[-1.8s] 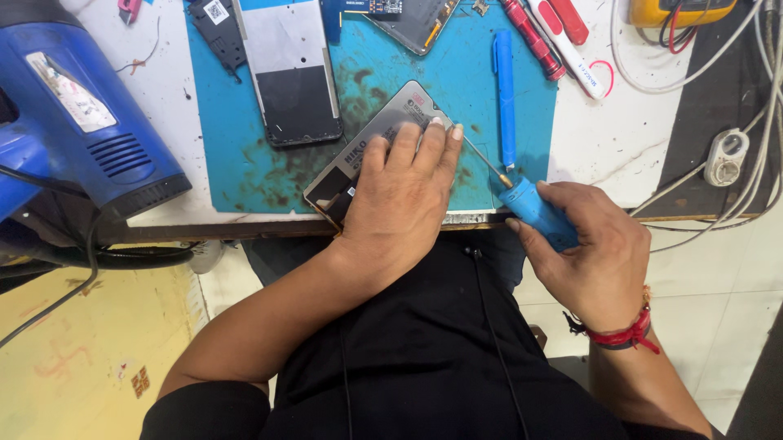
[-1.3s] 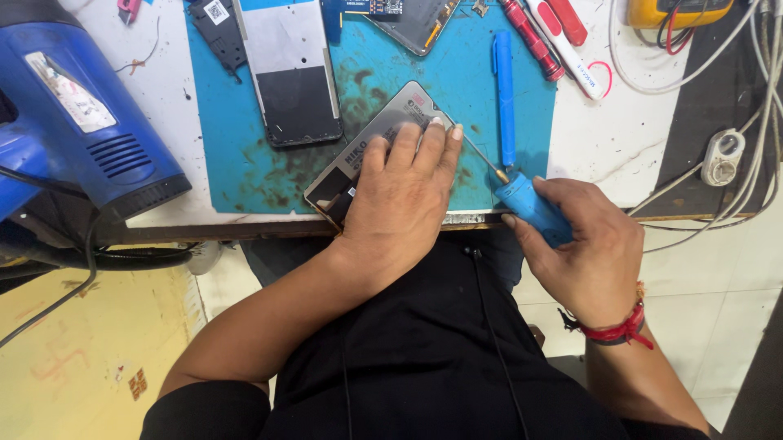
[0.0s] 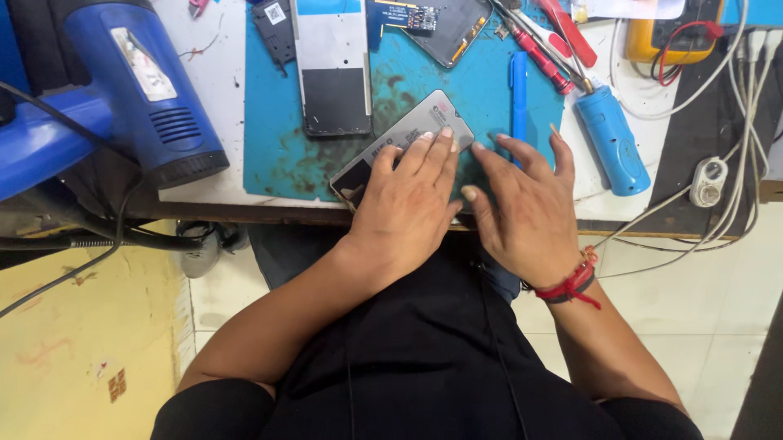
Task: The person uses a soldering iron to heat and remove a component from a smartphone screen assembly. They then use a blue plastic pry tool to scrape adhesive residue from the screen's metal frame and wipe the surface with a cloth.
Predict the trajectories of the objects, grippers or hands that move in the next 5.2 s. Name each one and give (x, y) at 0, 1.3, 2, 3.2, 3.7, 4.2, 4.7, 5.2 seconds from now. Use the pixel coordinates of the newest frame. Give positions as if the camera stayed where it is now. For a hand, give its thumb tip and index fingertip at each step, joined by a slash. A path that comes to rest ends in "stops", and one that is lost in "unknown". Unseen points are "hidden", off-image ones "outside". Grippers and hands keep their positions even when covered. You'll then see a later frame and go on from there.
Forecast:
light blue soldering iron with thin metal rod: (608, 132) (608, 132) (608, 132) (628, 161) (496, 246) (482, 251) (474, 248) (466, 250)
silver-backed phone screen panel with flex cable: (401, 147) hidden (372, 197) stops
silver and black phone frame: (334, 55) (388, 144) (339, 96) (359, 96) (395, 112) (393, 121) (382, 112) (381, 109)
left hand: (456, 207)/(453, 143) (385, 257)/(300, 163) (162, 59)/(354, 49) (223, 23)/(390, 43) (316, 34)/(431, 90) (320, 50)/(430, 102) (297, 39)/(408, 74) (296, 50)/(402, 65)
right hand: (469, 191)/(477, 149) (472, 154)/(478, 95) (373, 197)/(372, 154) (595, 185)/(633, 162) (478, 253)/(497, 222) (468, 254)/(482, 230) (458, 250)/(478, 224) (456, 251)/(475, 223)

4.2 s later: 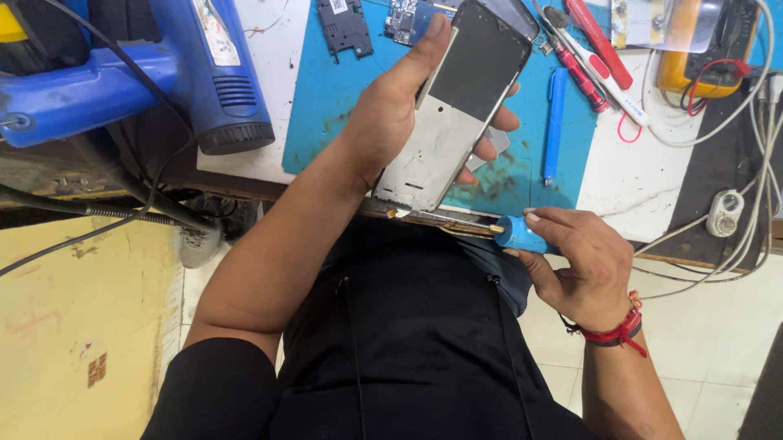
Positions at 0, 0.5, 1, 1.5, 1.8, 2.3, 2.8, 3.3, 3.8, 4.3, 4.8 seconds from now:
light blue soldering iron with thin metal rod: (536, 236) (532, 231) (526, 230) (521, 229) (519, 228) (494, 250) (648, 154) stops
silver-backed phone screen panel with flex cable: (483, 149) (483, 149) (483, 149) (483, 149) (483, 149) (483, 149) (483, 149) (456, 152) (483, 67) (499, 16) (499, 16)
silver and black phone frame: (453, 108) (443, 98) (442, 95) (443, 94) (442, 90) (405, 61) (286, 76) (267, 149) (403, 129) (446, 141) (456, 144)
slim blue plastic pry tool: (554, 125) (554, 125) (554, 125) (554, 125) (554, 125) (554, 125) (554, 125) (554, 125) (554, 125) (554, 125) (543, 175)
left hand: (431, 10)/(510, 82) outside/(493, 53) (401, 12)/(487, 44) (401, 18)/(488, 41) (396, 14)/(489, 44) outside/(424, 6) (206, 92)/(283, 14) (269, 167)/(192, 105) (467, 177)/(465, 160) (526, 176)/(541, 134) (514, 206)/(504, 144)
right hand: (511, 245)/(532, 219) (503, 239)/(528, 213) (501, 240)/(526, 212) (500, 238)/(522, 209) (497, 236)/(519, 208) (479, 256)/(498, 225) (527, 183)/(538, 144) (456, 175)/(468, 131) unknown

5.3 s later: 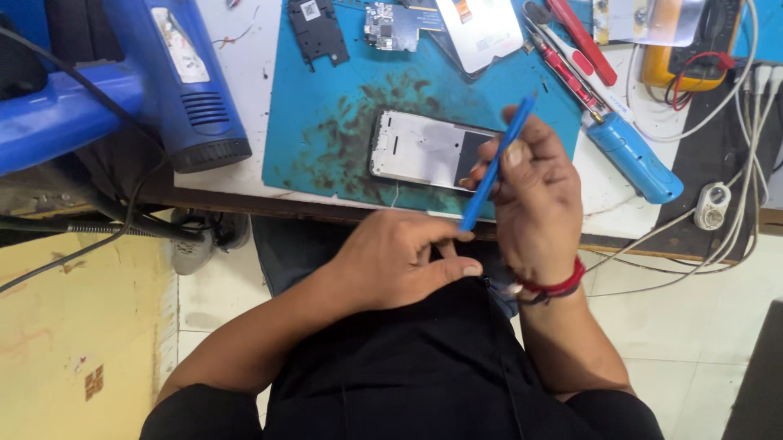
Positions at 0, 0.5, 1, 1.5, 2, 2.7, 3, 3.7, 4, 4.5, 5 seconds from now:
slim blue plastic pry tool: (497, 165) (439, 141) (438, 135) (430, 133) (429, 136) (432, 141) (432, 144) (434, 147) (435, 159) (443, 100) (439, 136)
left hand: (469, 261)/(456, 238) (386, 194)/(346, 79) (396, 184)/(346, 62) (395, 182)/(344, 58) (395, 183)/(343, 59) (396, 183)/(347, 59) (398, 183)/(349, 60) (400, 185)/(354, 63) (401, 186)/(355, 63) (398, 185)/(352, 66) (392, 193)/(350, 81)
right hand: (510, 158)/(510, 123) (454, 146)/(445, 114) (408, 123)/(411, 111) (401, 120)/(404, 108) (401, 122)/(401, 112) (399, 128)/(402, 119) (396, 132)/(398, 122) (400, 140)/(401, 131) (401, 154)/(402, 146) (442, 166)/(456, 86) (418, 193)/(440, 110)

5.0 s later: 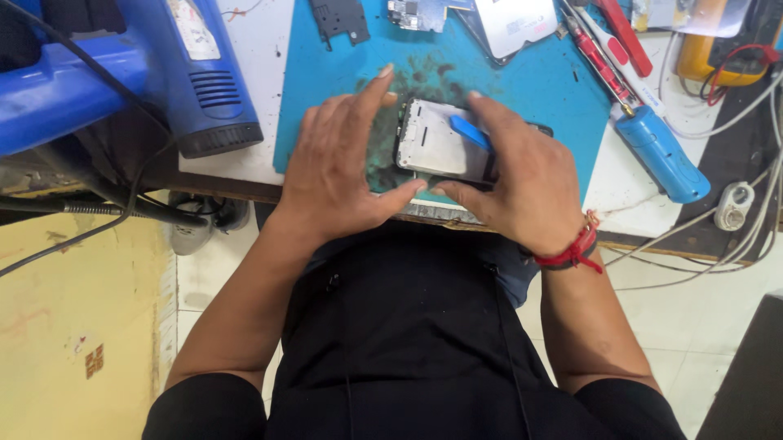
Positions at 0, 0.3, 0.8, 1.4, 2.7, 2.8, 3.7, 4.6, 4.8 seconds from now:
silver and black phone frame: (471, 145) (470, 148) (496, 144) (519, 148) (515, 135) (516, 134) (502, 133) stops
slim blue plastic pry tool: (475, 133) (459, 164) (489, 152) (515, 166) (497, 161) (486, 186) hidden (452, 92) (451, 92)
left hand: (418, 189)/(386, 70) (411, 186)/(378, 81) (403, 156)/(366, 89) (439, 123)/(460, 94) (458, 171)/(457, 124) (462, 196)/(467, 169) (444, 157)/(417, 54) (445, 172)/(421, 22) (447, 172)/(422, 22)
right hand: (445, 191)/(476, 104) (446, 192)/(443, 142) (460, 187)/(473, 129) (483, 190)/(506, 134) (491, 175)/(489, 131) (483, 199)/(476, 149) (479, 112)/(471, 79) (461, 99)/(452, 75) (460, 100)/(451, 77)

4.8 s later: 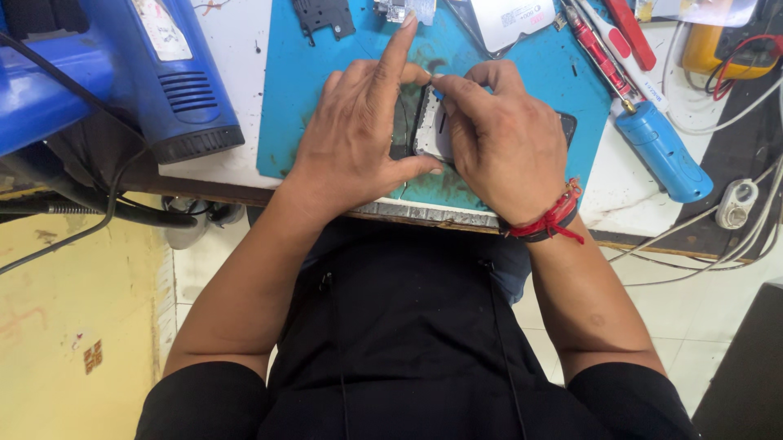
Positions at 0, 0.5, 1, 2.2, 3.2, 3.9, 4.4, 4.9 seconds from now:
silver and black phone frame: (492, 132) (496, 130) (499, 136) (496, 136) (497, 136) (500, 141) (508, 148) (508, 148)
slim blue plastic pry tool: (439, 95) hidden hidden (440, 97) hidden hidden (484, 218) (533, 244)
left hand: (437, 177)/(405, 21) (433, 176)/(406, 24) (430, 174)/(412, 32) (436, 183)/(407, 29) (429, 175)/(408, 34) (434, 184)/(415, 42) (447, 214)/(446, 197) (445, 211)/(438, 214)
right hand: (449, 104)/(439, 79) (446, 131)/(432, 106) (442, 166)/(428, 144) (453, 116)/(449, 100) (440, 169)/(430, 147) (461, 180)/(439, 171) (482, 226)/(482, 207) (504, 243)/(500, 216)

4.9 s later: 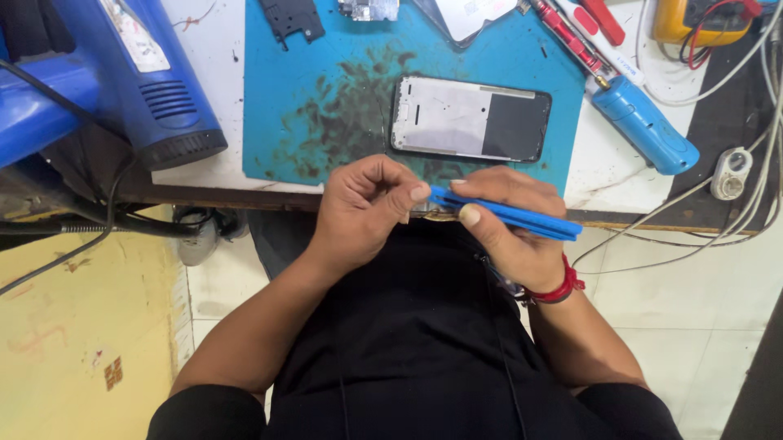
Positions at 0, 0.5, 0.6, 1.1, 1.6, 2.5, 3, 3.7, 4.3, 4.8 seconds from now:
silver and black phone frame: (471, 119) (465, 123) (467, 137) (444, 158) (438, 155) stops
slim blue plastic pry tool: (504, 213) (531, 128) (532, 143) (544, 175) (495, 64) (488, 77) (508, 102) (546, 161) (572, 210) (560, 200)
left hand: (418, 189)/(413, 193) (462, 203)/(464, 157) (460, 202)/(466, 145) (456, 207)/(464, 170) (450, 213)/(452, 169) stops
right hand: (476, 214)/(471, 188) (499, 129)/(517, 91) (499, 140)/(518, 104) (516, 145)/(522, 116) (452, 74)/(451, 58) (443, 76)/(445, 67) (461, 97)/(464, 95) (500, 153)/(502, 148) (528, 198)/(530, 191) (514, 185)/(521, 179)

